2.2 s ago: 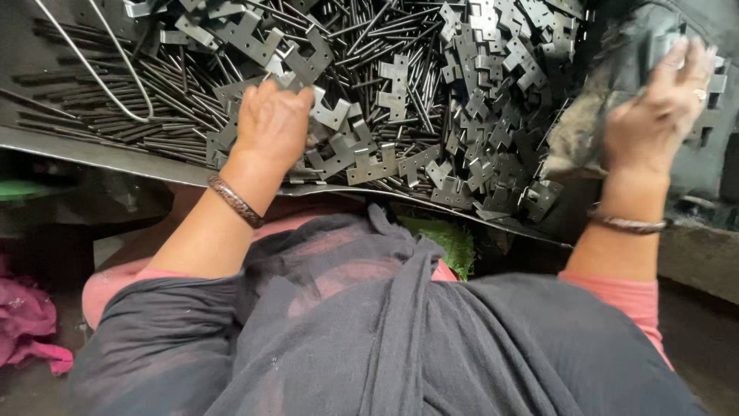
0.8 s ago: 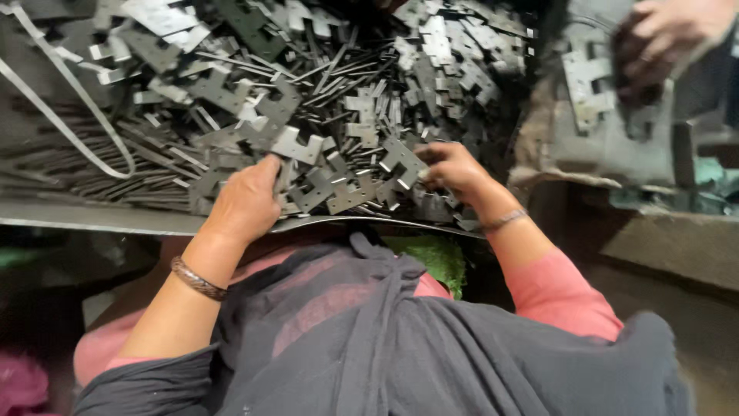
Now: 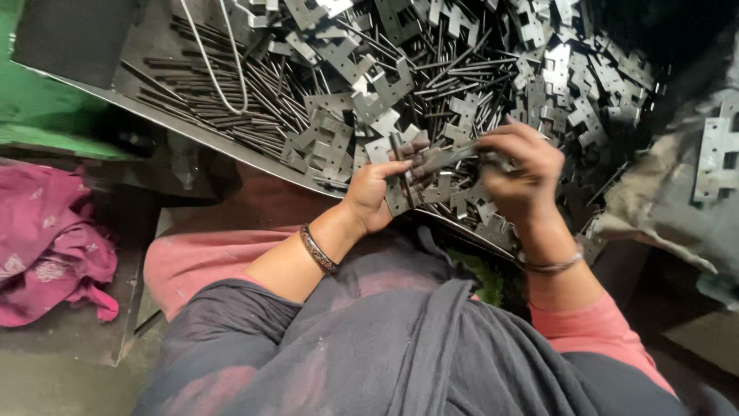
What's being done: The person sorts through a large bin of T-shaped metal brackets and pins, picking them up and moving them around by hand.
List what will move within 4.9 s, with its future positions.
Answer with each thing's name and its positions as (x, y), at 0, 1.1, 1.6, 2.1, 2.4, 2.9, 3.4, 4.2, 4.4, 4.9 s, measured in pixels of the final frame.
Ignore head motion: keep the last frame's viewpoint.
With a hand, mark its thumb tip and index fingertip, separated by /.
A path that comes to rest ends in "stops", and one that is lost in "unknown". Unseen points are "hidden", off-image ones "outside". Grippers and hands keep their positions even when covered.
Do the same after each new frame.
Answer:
assembled steel hinge: hidden (699, 161) (723, 140) outside outside outside hidden hidden hidden hidden
notched steel hinge leaf: (393, 173) outside outside hidden hidden hidden hidden hidden hidden hidden
notched steel hinge leaf: (448, 158) outside outside hidden hidden hidden hidden hidden hidden hidden
notched steel hinge leaf: hidden (417, 133) (436, 143) (359, 118) (298, 72) (429, 123) (346, 101) outside outside outside
notched steel hinge leaf: hidden hidden hidden hidden (508, 183) (526, 175) (505, 192) outside outside outside
notched steel hinge leaf: hidden hidden hidden (383, 122) (383, 122) (383, 122) (383, 122) (383, 122) (383, 119) (344, 86)
left hand: (411, 162)/(428, 144) (370, 122)/(364, 112) (400, 154)/(397, 133) (303, 74)/(331, 92) (280, 52)/(298, 40) (441, 142)/(435, 137) (351, 79)/(364, 70) (380, 139)/(404, 113) (380, 135)/(387, 129) (387, 85)/(392, 64)
right hand: (482, 149)/(474, 139) outside (705, 162)/(715, 153) (555, 167)/(558, 140) (502, 202)/(503, 181) (543, 180)/(546, 172) (485, 188)/(488, 176) (713, 174)/outside (718, 179)/outside (474, 123)/(467, 89)

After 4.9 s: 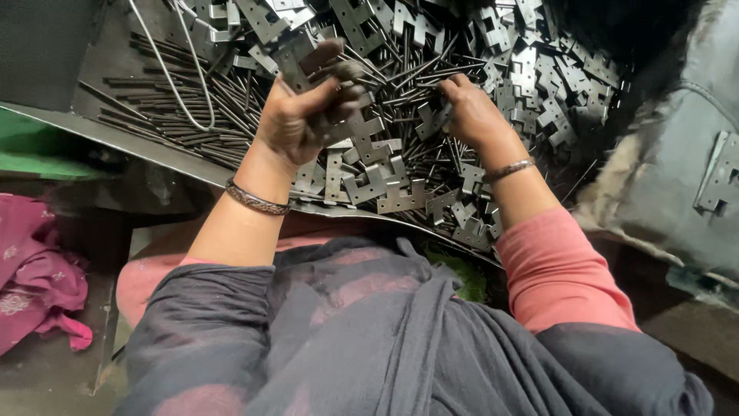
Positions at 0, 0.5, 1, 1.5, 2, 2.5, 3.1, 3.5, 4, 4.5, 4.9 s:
notched steel hinge leaf: (314, 83) (378, 97) (378, 139) outside (720, 155) (720, 155) hidden hidden hidden hidden hidden
notched steel hinge leaf: (436, 113) (483, 131) (406, 131) outside (723, 157) (723, 157) hidden hidden hidden hidden hidden
notched steel hinge leaf: hidden hidden hidden (380, 155) (366, 100) (397, 150) (306, 96) (399, 172) (637, 119) outside hidden
notched steel hinge leaf: hidden hidden hidden hidden hidden (482, 168) (519, 143) (406, 175) (637, 119) outside hidden
notched steel hinge leaf: hidden hidden hidden hidden hidden hidden hidden hidden (314, 109) (366, 111) (333, 63)
left hand: (358, 81)/(361, 59) (373, 99)/(378, 95) (374, 109)/(397, 105) (389, 157)/(399, 149) (342, 69)/(353, 71) (402, 154)/(400, 155) (298, 65)/(319, 62) (385, 124)/(415, 142) (303, 118)/(312, 106) (367, 75)/(376, 64) (355, 84)/(353, 69)
right hand: (447, 115)/(437, 82) (492, 141)/(492, 126) (419, 143)/(425, 96) (732, 147)/outside (556, 156)/(577, 109) (479, 181)/(481, 165) (533, 128)/(532, 111) (413, 193)/(412, 143) (631, 139)/(665, 101) (539, 149)/(539, 117) (512, 195)/(507, 177)

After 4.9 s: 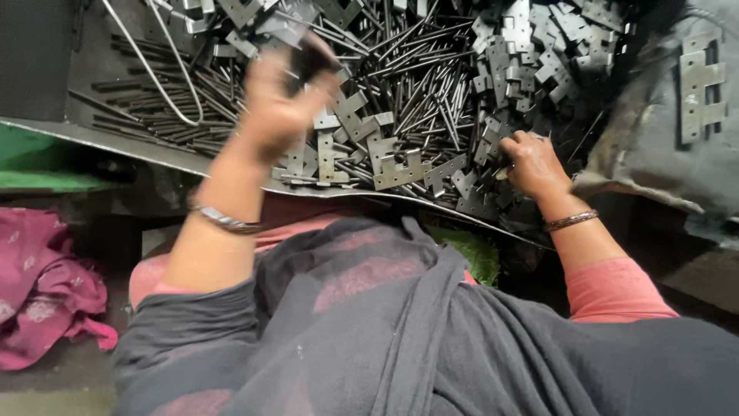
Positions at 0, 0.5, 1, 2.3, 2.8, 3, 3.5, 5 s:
notched steel hinge leaf: (303, 64) (409, 125) (355, 106) outside hidden hidden hidden hidden
notched steel hinge leaf: (499, 148) (484, 147) (557, 107) outside hidden hidden hidden hidden
notched steel hinge leaf: hidden hidden hidden (365, 109) (330, 92) (396, 92) (395, 135) outside
notched steel hinge leaf: hidden hidden hidden hidden (491, 135) (501, 145) (488, 143) outside
left hand: (329, 82)/(323, 66) (399, 133)/(398, 130) (368, 120)/(366, 90) (384, 138)/(385, 85) (332, 84)/(354, 49) (410, 98)/(408, 87) (399, 135)/(397, 132) (307, 152)/(300, 104)
right hand: (515, 172)/(508, 154) (489, 165)/(484, 146) (553, 127)/(550, 101) outside (504, 158)/(496, 125) (500, 165)/(496, 137) (509, 143)/(509, 121) outside

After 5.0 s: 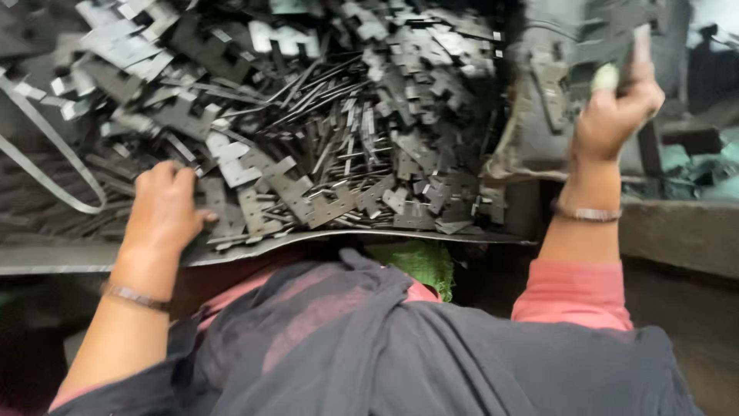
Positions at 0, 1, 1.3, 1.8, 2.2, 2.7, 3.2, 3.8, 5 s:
notched steel hinge leaf: (196, 191) (239, 142) (251, 147) (192, 179) (300, 182) (634, 60) hidden hidden hidden
notched steel hinge leaf: hidden (429, 181) (411, 195) (362, 138) (310, 171) (634, 60) hidden hidden hidden
notched steel hinge leaf: hidden hidden hidden hidden hidden (212, 182) (202, 176) (233, 192) (216, 202)
notched steel hinge leaf: hidden hidden hidden hidden hidden hidden hidden (380, 160) (292, 163)
left hand: (217, 214)/(196, 170) (259, 149)/(254, 127) (266, 137)/(265, 136) (193, 147)/(197, 125) (309, 186)/(316, 159) (218, 201)/(190, 173) (175, 163)/(181, 151) (255, 195)/(255, 199) (187, 185)/(208, 164)
right hand: (598, 72)/(624, 34) (435, 190)/(426, 177) (410, 197)/(403, 185) (385, 150)/(380, 124) (331, 194)/(318, 157) (646, 79)/(670, 31) (411, 160)/(430, 134) (401, 177)/(391, 151) (307, 189)/(292, 147)

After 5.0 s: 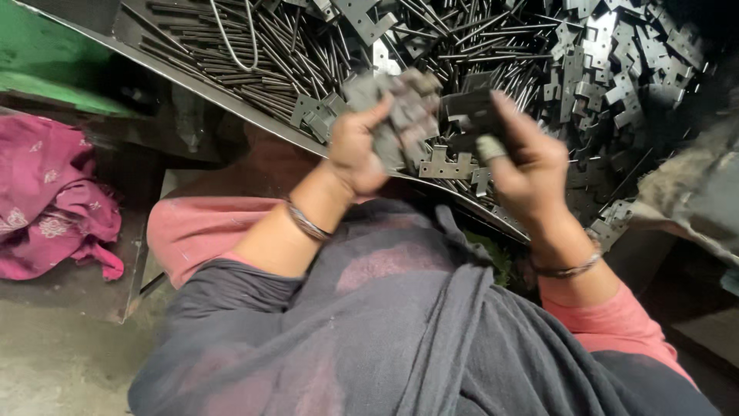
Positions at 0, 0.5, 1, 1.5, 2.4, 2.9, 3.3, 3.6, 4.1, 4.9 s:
notched steel hinge leaf: (387, 116) (547, 146) outside outside hidden hidden hidden hidden hidden hidden
notched steel hinge leaf: (471, 113) (547, 146) outside outside hidden hidden hidden hidden hidden hidden
notched steel hinge leaf: hidden hidden (357, 100) (433, 82) (331, 122) (341, 125) (323, 87) (290, 56) (367, 111) (693, 121)
notched steel hinge leaf: hidden hidden hidden hidden (544, 162) (529, 176) (563, 151) (496, 141) (493, 125) (693, 121)
steel hinge pin: hidden hidden hidden hidden hidden hidden (362, 115) (353, 57) (394, 108) hidden
left hand: (386, 87)/(411, 77) (399, 126)/(379, 81) (364, 117)/(368, 86) (431, 84)/(430, 75) (349, 142)/(339, 120) (352, 128)/(353, 129) (320, 108)/(326, 96) (299, 68)/(313, 50) (387, 81)/(391, 56) (318, 134)/(278, 90)
right hand: (479, 145)/(489, 98) (569, 150)/(544, 111) outside (680, 148)/(673, 118) (547, 169)/(560, 144) (520, 179)/(526, 162) (571, 158)/(584, 130) (503, 157)/(506, 134) (494, 148)/(511, 108) (680, 160)/(720, 116)

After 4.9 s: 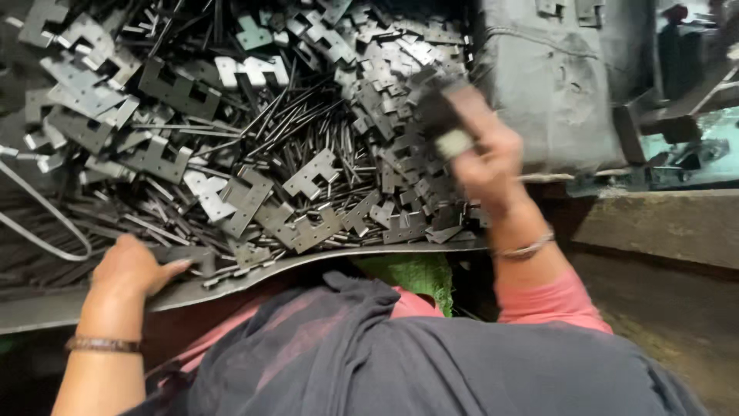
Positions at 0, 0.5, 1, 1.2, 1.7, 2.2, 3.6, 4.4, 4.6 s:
notched steel hinge leaf: (439, 110) (551, 70) hidden hidden hidden hidden hidden hidden hidden
notched steel hinge leaf: (439, 110) (553, 72) hidden hidden hidden hidden hidden hidden hidden
notched steel hinge leaf: (179, 257) (245, 203) (83, 180) (158, 180) (78, 211) (257, 217) hidden hidden hidden
notched steel hinge leaf: hidden hidden (403, 148) (393, 154) (386, 135) (267, 221) hidden hidden hidden
notched steel hinge leaf: hidden hidden hidden hidden hidden hidden (53, 158) (196, 154) (114, 188)
notched steel hinge leaf: hidden hidden hidden hidden hidden hidden (368, 98) (363, 148) (330, 167)
steel hinge pin: hidden hidden hidden hidden hidden hidden hidden (250, 135) (150, 168)
left hand: (187, 263)/(127, 248) (254, 208)/(255, 200) (109, 189)/(123, 182) (194, 187)/(160, 196) (118, 204)/(104, 206) (227, 184)/(266, 172) (97, 176)/(61, 136) (224, 137)/(215, 141) (81, 166)/(106, 156)
right hand: (450, 142)/(446, 102) (428, 125)/(422, 102) (409, 150)/(411, 135) (397, 157)/(395, 151) (392, 148)/(389, 119) (298, 243)/(254, 210) (387, 133)/(370, 92) (373, 155)/(364, 130) (342, 174)/(334, 153)

